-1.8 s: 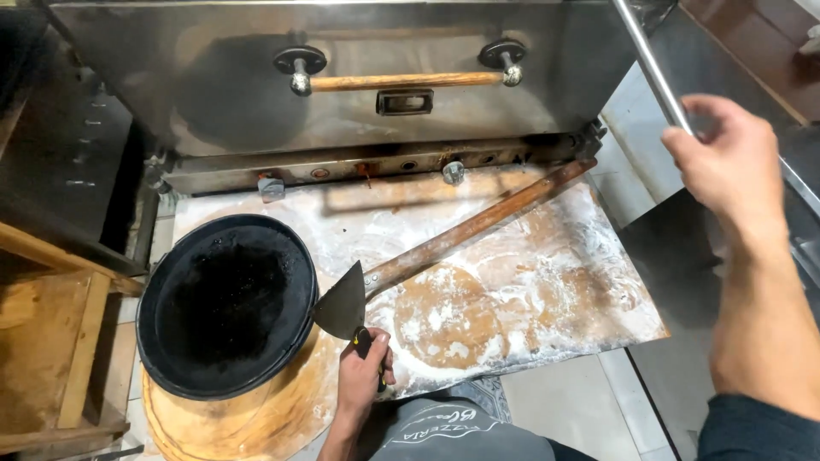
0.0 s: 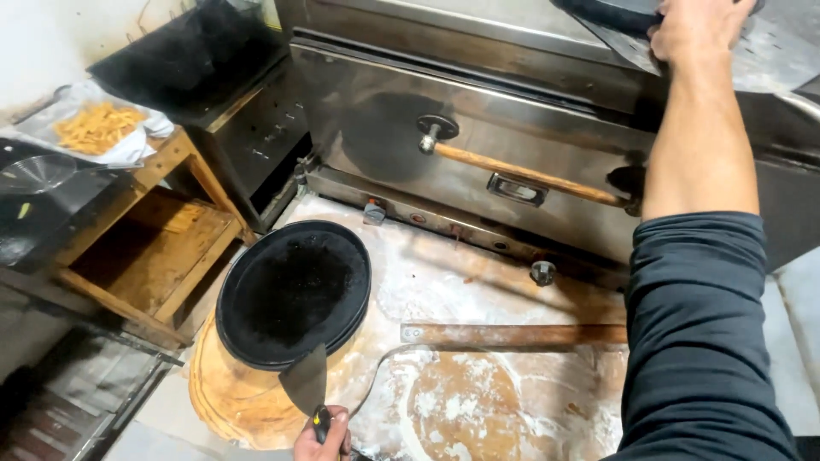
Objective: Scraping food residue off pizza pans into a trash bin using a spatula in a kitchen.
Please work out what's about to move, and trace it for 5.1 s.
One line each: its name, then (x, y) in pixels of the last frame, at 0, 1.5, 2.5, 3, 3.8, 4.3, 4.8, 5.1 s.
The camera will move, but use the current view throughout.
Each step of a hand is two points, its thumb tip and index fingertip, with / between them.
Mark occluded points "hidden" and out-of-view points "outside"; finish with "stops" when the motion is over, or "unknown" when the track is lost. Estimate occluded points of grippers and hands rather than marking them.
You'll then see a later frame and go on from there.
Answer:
metal spatula with black and yellow handle: (309, 388) (322, 415) outside outside outside outside outside outside
round black pizza pan with food residue: (630, 13) (461, 444) (451, 449) outside outside outside outside outside
left hand: (346, 417)/(347, 416) (317, 460)/outside outside outside outside outside outside outside
right hand: (660, 22)/(676, 16) outside outside outside outside outside outside outside

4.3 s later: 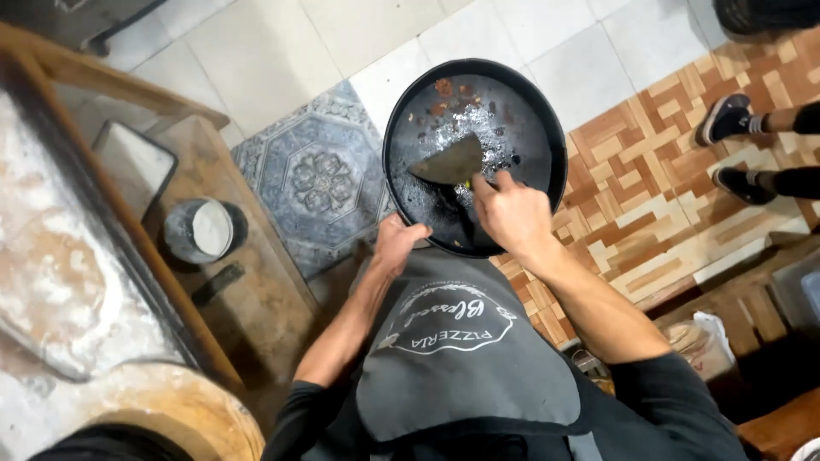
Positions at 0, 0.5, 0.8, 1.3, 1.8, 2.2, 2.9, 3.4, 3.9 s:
metal spatula with black and yellow handle: (454, 164) (607, 139) (662, 191) (688, 91) (741, 31) outside outside outside outside
round black pizza pan with food residue: (475, 156) (592, 174) (618, 120) (699, 78) (756, 46) outside outside outside outside
left hand: (427, 231)/(427, 222) (516, 209)/(520, 201) (533, 146)/(536, 142) (623, 109)/(624, 108) (679, 85)/(681, 81) (750, 76)/(752, 71) (811, 21)/(812, 19) outside outside
right hand: (481, 197)/(480, 179) (620, 174)/(624, 162) (693, 227)/(687, 203) (698, 119)/(703, 102) (744, 56)/(752, 53) outside outside outside outside

